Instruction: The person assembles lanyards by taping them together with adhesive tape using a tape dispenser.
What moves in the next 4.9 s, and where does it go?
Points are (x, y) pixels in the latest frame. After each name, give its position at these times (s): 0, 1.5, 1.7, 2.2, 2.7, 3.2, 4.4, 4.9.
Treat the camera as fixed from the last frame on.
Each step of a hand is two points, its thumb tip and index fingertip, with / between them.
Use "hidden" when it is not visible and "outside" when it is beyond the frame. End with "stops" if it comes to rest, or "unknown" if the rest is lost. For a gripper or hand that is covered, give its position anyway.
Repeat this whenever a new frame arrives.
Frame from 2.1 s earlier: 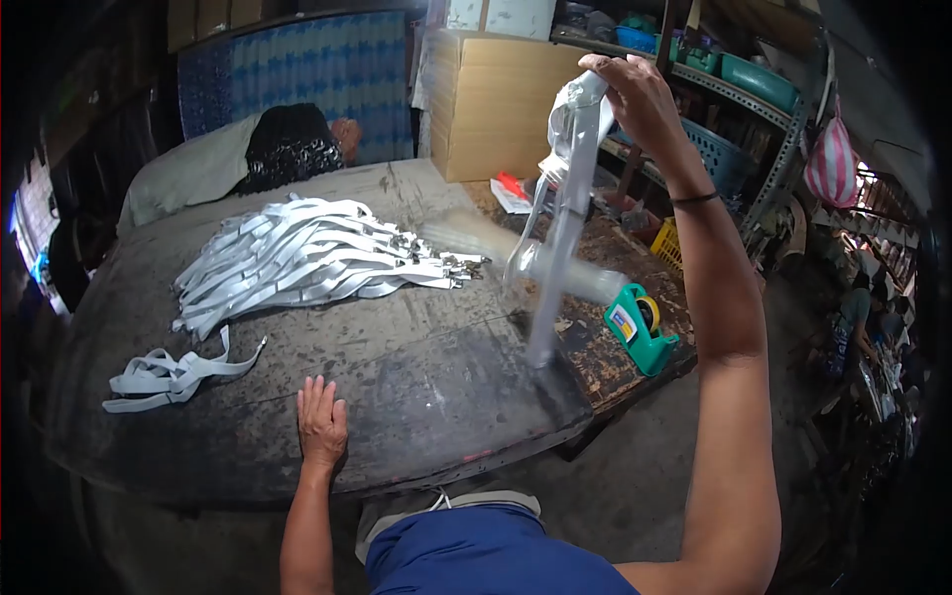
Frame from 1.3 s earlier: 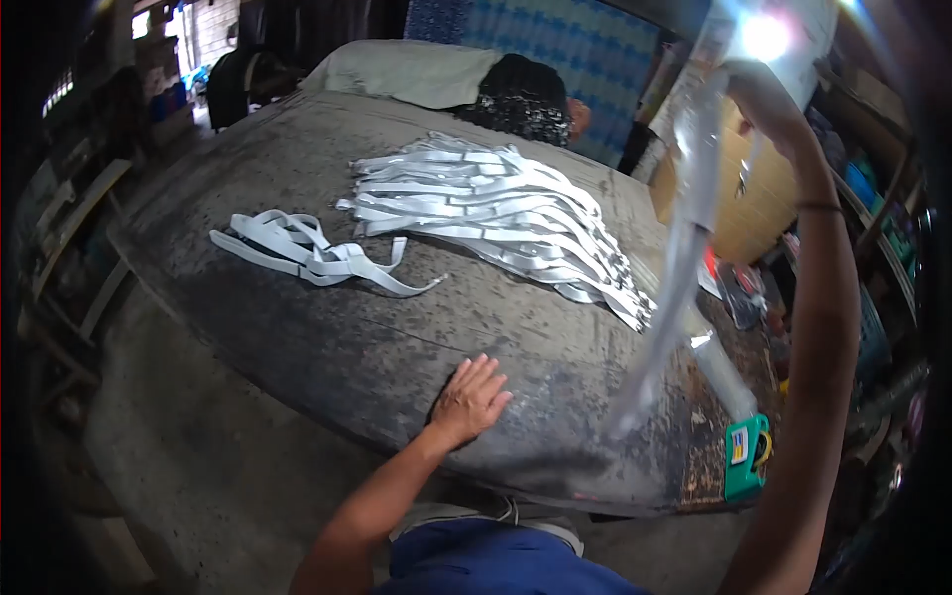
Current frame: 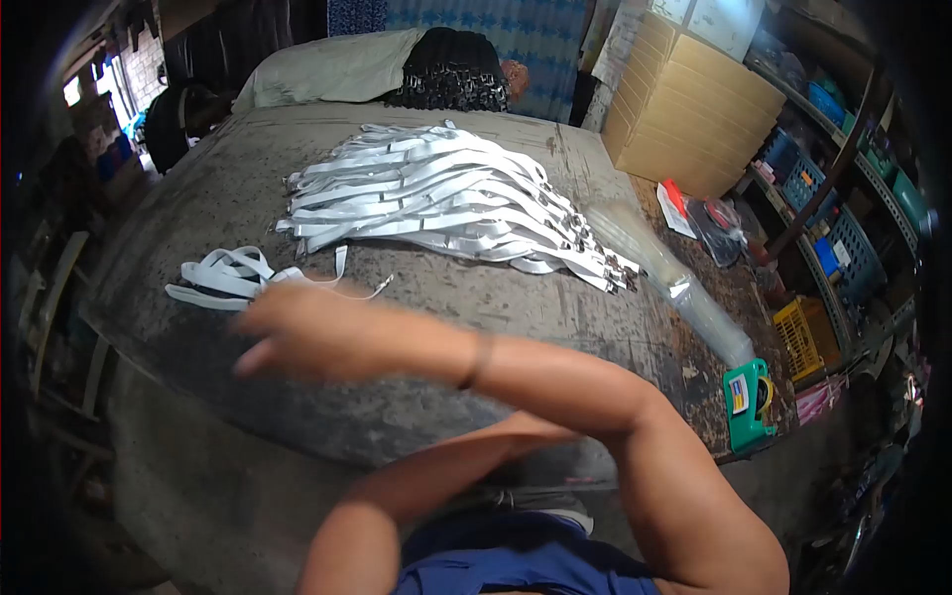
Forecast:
white Y-shaped suspenders: (245, 271) (245, 271) (256, 293) (230, 250) (328, 202) (437, 229) (548, 401) (544, 396)
left hand: (619, 418)/(628, 401) (600, 547)/(602, 541) (445, 450)/(434, 451) (396, 413)/(394, 409) (428, 437)/(450, 326) (422, 338)/(392, 289) (551, 421)/(557, 395) (541, 418)/(543, 392)
right hand: (261, 372)/(251, 334) outside/(280, 580) (340, 328)/(343, 314) (221, 244)/(235, 249) (118, 46)/(119, 67) (740, 134)/(665, 97) outside (675, 463)/(647, 464)

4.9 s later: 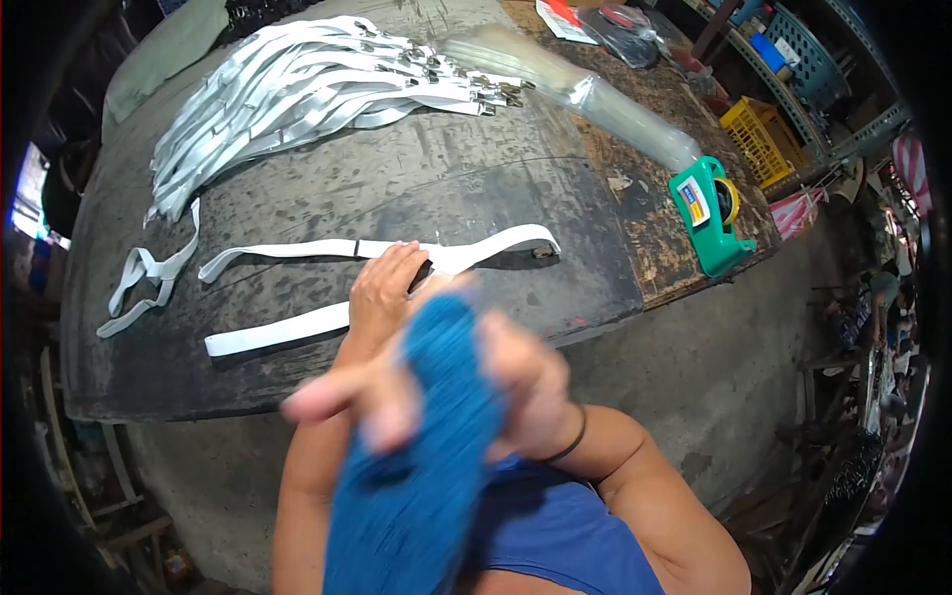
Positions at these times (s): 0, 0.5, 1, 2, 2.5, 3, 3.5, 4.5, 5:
white Y-shaped suspenders: (434, 257) (386, 264) (384, 264) (393, 261) (394, 263) (435, 257) (424, 260) (238, 103) (346, 167)
blue towel: (419, 446) (572, 248) (575, 249) (575, 250) (559, 252) (83, 301) hidden hidden hidden
left hand: (431, 284)/(420, 253) (430, 289)/(420, 257) (429, 290)/(419, 256) (430, 290)/(421, 257) (430, 289)/(420, 257) (428, 291)/(423, 259) (438, 291)/(425, 259) (187, 219)/(192, 208) (210, 303)/(193, 277)
right hand: (503, 342)/(424, 354) (448, 260)/(438, 251) (457, 268)/(449, 269) (458, 272)/(459, 273) (507, 229)/(499, 226) unknown

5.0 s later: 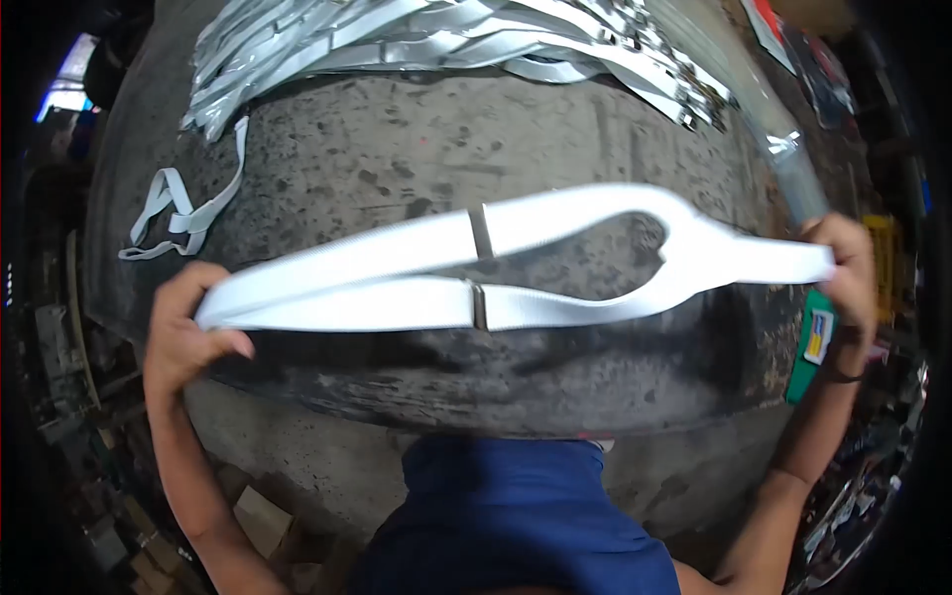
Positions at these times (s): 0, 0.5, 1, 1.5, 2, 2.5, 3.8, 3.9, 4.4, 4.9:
white Y-shaped suspenders: (535, 260) (566, 319) (552, 295) (579, 293) (580, 294) (556, 283) stops
clear plastic sleeve: hidden hidden hidden hidden hidden (814, 211) outside (360, 590) (412, 531) (436, 491)
left hand: (256, 351)/(227, 294) (366, 356)/(323, 320) (329, 341)/(304, 288) (327, 352)/(307, 343) (319, 352)/(311, 340) (291, 344)/(275, 321) (354, 578)/(347, 571) (358, 577)/(351, 573) (363, 540)/(359, 530) (416, 507)/(418, 499)
right hand: (810, 285)/(811, 257) (726, 335)/(746, 333) (731, 320)/(754, 315) (728, 328)/(753, 310) (745, 314)/(757, 294) (787, 205)/(790, 204) outside outside (489, 521)/(488, 517) (462, 490)/(467, 492)

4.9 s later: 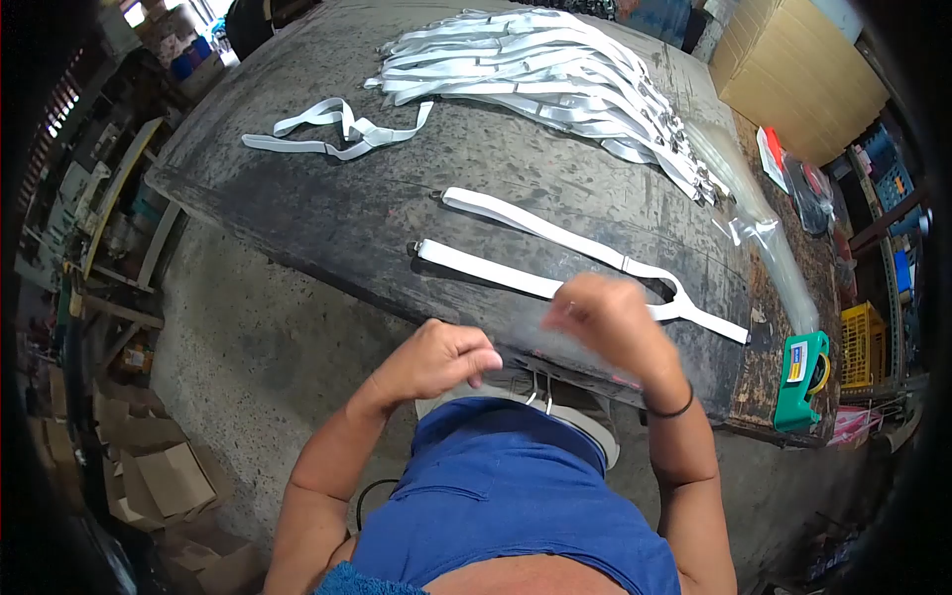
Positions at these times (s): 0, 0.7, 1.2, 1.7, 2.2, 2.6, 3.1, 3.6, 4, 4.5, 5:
clear plastic sleeve: (528, 330) (504, 323) (501, 314) (492, 311) (459, 312) (446, 304) (439, 294) (464, 308) (490, 319) (494, 321) (507, 333)
left hand: (494, 360)/(489, 365) (487, 342)/(486, 345) (487, 340)/(492, 338) (466, 331)/(470, 336) (460, 338)/(464, 340) (395, 291)/(407, 301) (394, 256)/(410, 263) (413, 264)/(422, 274) (420, 287)/(410, 286) (432, 296)/(425, 292) (449, 320)/(452, 322)
right hand: (556, 320)/(563, 316) (513, 307)/(525, 303) (492, 324)/(502, 319) (465, 309)/(483, 310) (438, 311)/(447, 307) (432, 266)/(434, 241) (442, 295)/(440, 265) (458, 273)/(449, 260) (486, 270)/(478, 260) (478, 286)/(472, 276) (483, 311)/(475, 280)

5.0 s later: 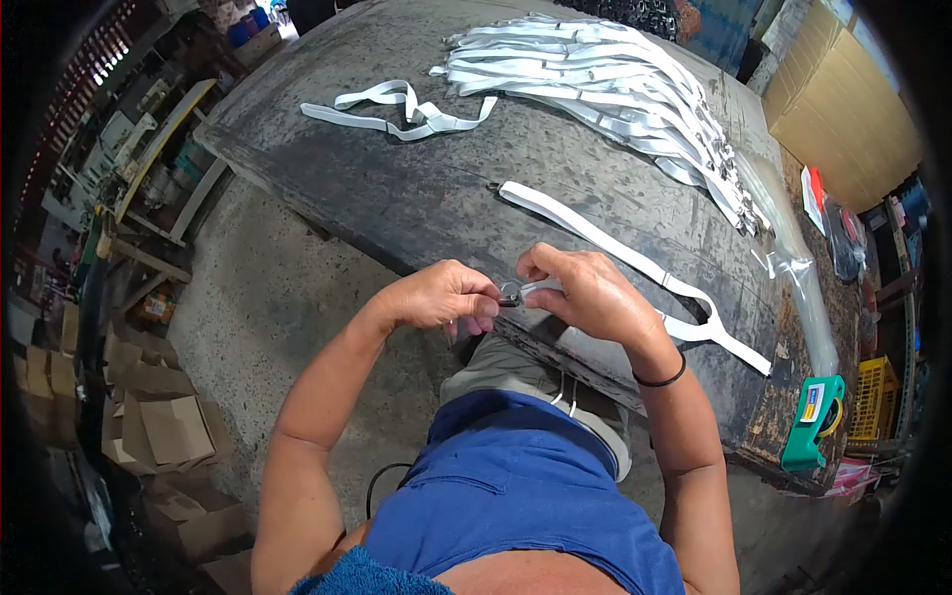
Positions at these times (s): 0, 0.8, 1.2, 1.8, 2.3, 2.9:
clear plastic sleeve: (550, 327) (550, 323) (547, 314) (549, 317) (558, 316) (559, 306)
left hand: (497, 306)/(497, 310) (517, 308)/(514, 318) (526, 301)/(518, 315) (552, 316)/(539, 328) (575, 313)/(560, 327) (556, 322)/(560, 313)
right hand: (533, 301)/(530, 269) (556, 304)/(549, 291) (568, 302)/(567, 291) (567, 315)/(560, 290) (590, 308)/(589, 289) (596, 304)/(601, 313)

